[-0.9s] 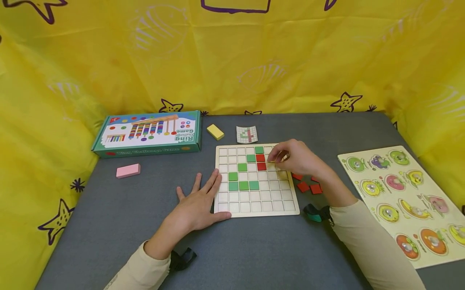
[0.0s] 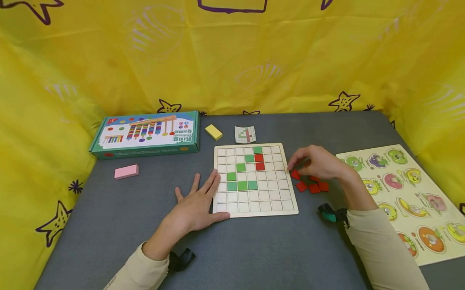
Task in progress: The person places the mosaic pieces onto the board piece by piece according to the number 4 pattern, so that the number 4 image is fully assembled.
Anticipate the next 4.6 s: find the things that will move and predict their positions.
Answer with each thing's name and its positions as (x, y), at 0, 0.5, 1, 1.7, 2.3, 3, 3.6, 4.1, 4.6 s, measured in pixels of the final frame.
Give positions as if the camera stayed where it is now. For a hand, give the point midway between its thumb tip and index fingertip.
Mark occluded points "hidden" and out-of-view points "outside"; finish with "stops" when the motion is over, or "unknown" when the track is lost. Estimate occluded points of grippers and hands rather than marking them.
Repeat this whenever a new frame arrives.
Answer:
red square mosaic tile: (295, 175) (296, 174) (297, 174) (298, 171) (299, 166) (295, 165) (283, 166) (271, 169) (266, 172)
right hand: (294, 172) (295, 177) (296, 176) (298, 172) (298, 167) (293, 167) (281, 168) (270, 171) (265, 175)

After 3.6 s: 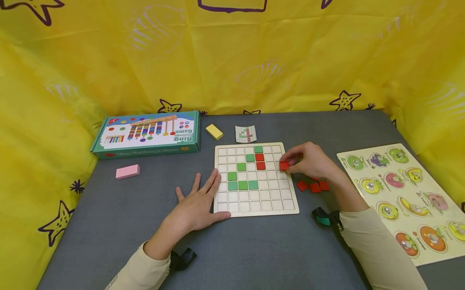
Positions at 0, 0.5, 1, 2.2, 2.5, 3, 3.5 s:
red square mosaic tile: (284, 165) (272, 169) (266, 172) (262, 174) stops
right hand: (281, 167) (270, 171) (266, 174) (262, 176) (262, 176) (261, 177) (266, 172)

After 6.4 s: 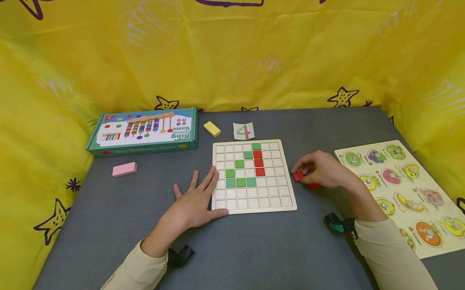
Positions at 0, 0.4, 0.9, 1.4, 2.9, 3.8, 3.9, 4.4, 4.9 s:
red square mosaic tile: (298, 176) (292, 174) (274, 179) (264, 180) stops
right hand: (296, 178) (288, 176) (271, 182) (264, 182) (263, 180) (286, 171) (289, 170) (305, 170) (313, 173)

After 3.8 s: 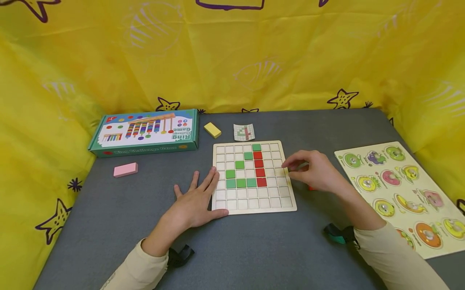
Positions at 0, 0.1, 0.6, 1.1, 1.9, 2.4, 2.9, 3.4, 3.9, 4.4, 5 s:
red square mosaic tile: hidden hidden hidden (314, 173) (311, 171) (309, 170) (302, 171) (292, 175) (276, 183) (266, 190) (264, 191)
right hand: (285, 172) (289, 171) (305, 171) (313, 173) (309, 173) (308, 172) (301, 173) (290, 178) (275, 186) (264, 192) (262, 194)

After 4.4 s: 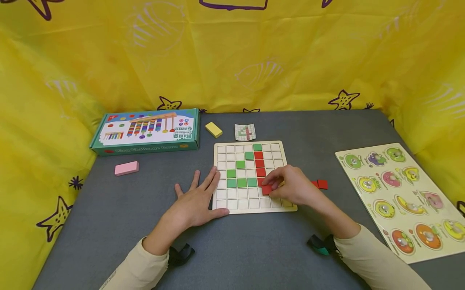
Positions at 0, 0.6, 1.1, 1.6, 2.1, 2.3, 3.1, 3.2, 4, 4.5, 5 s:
right hand: (265, 192) (263, 193) (262, 194) (262, 194) (267, 189) (271, 188) (293, 182) (295, 181) (310, 187) stops

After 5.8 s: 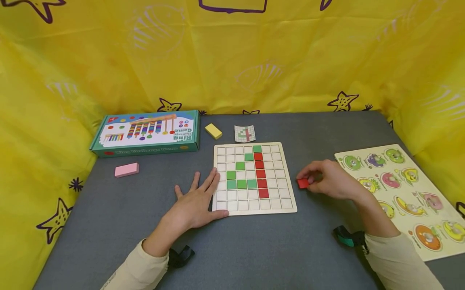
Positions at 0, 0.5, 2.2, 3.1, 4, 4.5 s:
red square mosaic tile: (303, 183) (297, 183) (267, 201) stops
right hand: (303, 185) (296, 185) (266, 204) (264, 206) (288, 187) (313, 185)

